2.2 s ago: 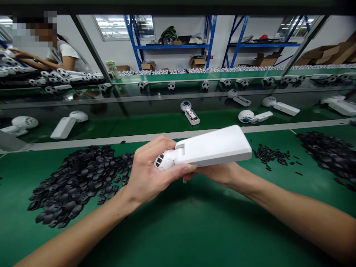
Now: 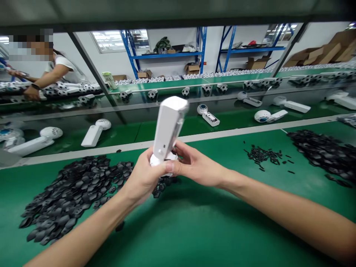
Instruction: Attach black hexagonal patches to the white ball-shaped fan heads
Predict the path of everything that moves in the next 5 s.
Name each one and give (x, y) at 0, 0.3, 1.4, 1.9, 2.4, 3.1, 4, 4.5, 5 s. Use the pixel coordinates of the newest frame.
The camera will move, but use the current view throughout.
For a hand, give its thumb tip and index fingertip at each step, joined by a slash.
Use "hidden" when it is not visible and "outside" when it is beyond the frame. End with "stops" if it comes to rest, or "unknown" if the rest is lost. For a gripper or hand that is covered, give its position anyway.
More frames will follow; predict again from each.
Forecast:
white handheld fan with ball-shaped head: (168, 135) (145, 119) (199, 123) stops
white handheld fan with ball-shaped head: (95, 132) (95, 132) hidden (144, 136) (163, 168) (159, 171) (157, 171) (157, 170) (159, 174)
black polygonal patch: hidden hidden hidden hidden (178, 141) (169, 157) (165, 158) (158, 151) (153, 145)
left hand: (179, 166)/(173, 154) (158, 128)/(153, 128) unknown
right hand: (156, 175)/(155, 148) (175, 137)/(175, 138) (180, 167)/(177, 169) (183, 165)/(183, 170) (173, 143)/(182, 140) (157, 164)/(172, 163) (186, 172)/(184, 170) (190, 168)/(189, 175) (178, 151)/(178, 157)

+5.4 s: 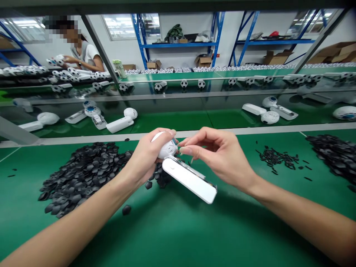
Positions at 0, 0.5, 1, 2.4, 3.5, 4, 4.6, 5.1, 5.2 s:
white handheld fan with ball-shaped head: (181, 168) (187, 178) (184, 180) (172, 170) (161, 159) (167, 162) (167, 167) (158, 180) (158, 184)
black polygonal patch: (179, 147) (178, 156) (178, 164) hidden hidden hidden hidden hidden hidden
black polygonal patch: hidden hidden hidden hidden (178, 154) (173, 164) (174, 175) (176, 179) (177, 180)
left hand: (180, 130)/(174, 138) (184, 138)/(177, 149) (186, 143)/(182, 150) (189, 149)/(187, 157) (151, 133)/(172, 146) (158, 148)/(175, 152) (164, 163)/(178, 169) (176, 181)/(180, 196) (179, 182)/(181, 197)
right hand: (176, 149)/(186, 152) (176, 156)/(183, 162) (174, 166)/(186, 168) (184, 161)/(187, 162) (175, 146)/(185, 156) (159, 173)/(184, 170) (161, 198)/(184, 181) (161, 229)/(185, 180) (160, 227)/(188, 179)

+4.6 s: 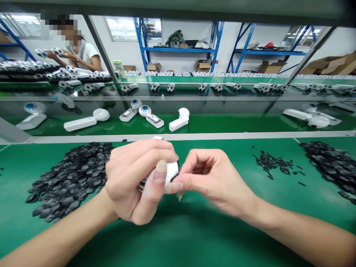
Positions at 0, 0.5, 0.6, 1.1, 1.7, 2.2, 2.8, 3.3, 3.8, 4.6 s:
white handheld fan with ball-shaped head: (169, 169) (159, 181) (159, 186) (158, 186) (129, 130) (145, 131) (133, 128) (141, 104) (164, 120) (169, 116)
black polygonal patch: (175, 177) (177, 181) (177, 182) (179, 186) (133, 128) (151, 138) (126, 124) (136, 108) hidden hidden
black polygonal patch: hidden hidden hidden hidden hidden hidden hidden hidden (186, 143) (179, 147)
left hand: (165, 164)/(179, 171) (178, 183)/(180, 198) (180, 184)/(182, 199) (179, 183)/(185, 199) (149, 109)/(152, 116) (156, 116)/(155, 125) (125, 107)/(126, 125) (136, 104)/(138, 101) (171, 129)/(162, 123) (170, 134)/(178, 136)
right hand: (162, 200)/(185, 184) (162, 231)/(185, 182) (162, 229)/(188, 182) (155, 213)/(189, 189) (182, 171)/(182, 174) (182, 175)/(183, 177) (177, 156)/(175, 160) (176, 152)/(178, 153) (175, 155)/(188, 143) (170, 154)/(183, 152)

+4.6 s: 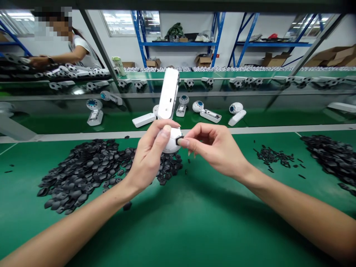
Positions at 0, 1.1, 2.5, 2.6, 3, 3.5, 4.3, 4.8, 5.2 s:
white handheld fan with ball-shaped head: (169, 111) (168, 118) (157, 105) (155, 102) (155, 95) (172, 111) (188, 126) (205, 151) (201, 137)
black polygonal patch: (180, 141) (177, 134) hidden hidden hidden hidden hidden hidden hidden
left hand: (170, 128)/(179, 131) (181, 137)/(170, 133) (163, 115)/(156, 102) (165, 120)/(160, 106) (172, 131)/(167, 118) (158, 129)/(173, 129) (181, 149)/(172, 143) (200, 173)/(179, 155) (188, 152)/(179, 152)
right hand: (171, 147)/(184, 146) (180, 139)/(176, 130) (177, 170)/(178, 177) (179, 170)/(179, 177) (179, 147)/(174, 149) (173, 144)/(185, 142) (166, 156)/(182, 154) (172, 170)/(185, 166) (163, 167)/(179, 160)

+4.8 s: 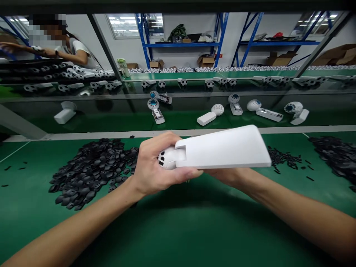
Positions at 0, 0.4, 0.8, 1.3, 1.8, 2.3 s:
white handheld fan with ball-shaped head: (211, 151) (208, 136) (171, 118) (179, 123) (187, 123) (193, 126)
black polygonal patch: hidden hidden (167, 147) (170, 153) (172, 157) (173, 160)
left hand: (208, 172)/(185, 155) (197, 151)/(184, 152) (153, 112)/(179, 138) (156, 123)/(183, 146) (159, 130)/(181, 148) (168, 138)/(179, 150)
right hand: (179, 169)/(191, 166) (170, 166)/(185, 159) (177, 140)/(201, 136) (169, 164)/(185, 146) (166, 158)/(183, 149) (166, 168)/(187, 155)

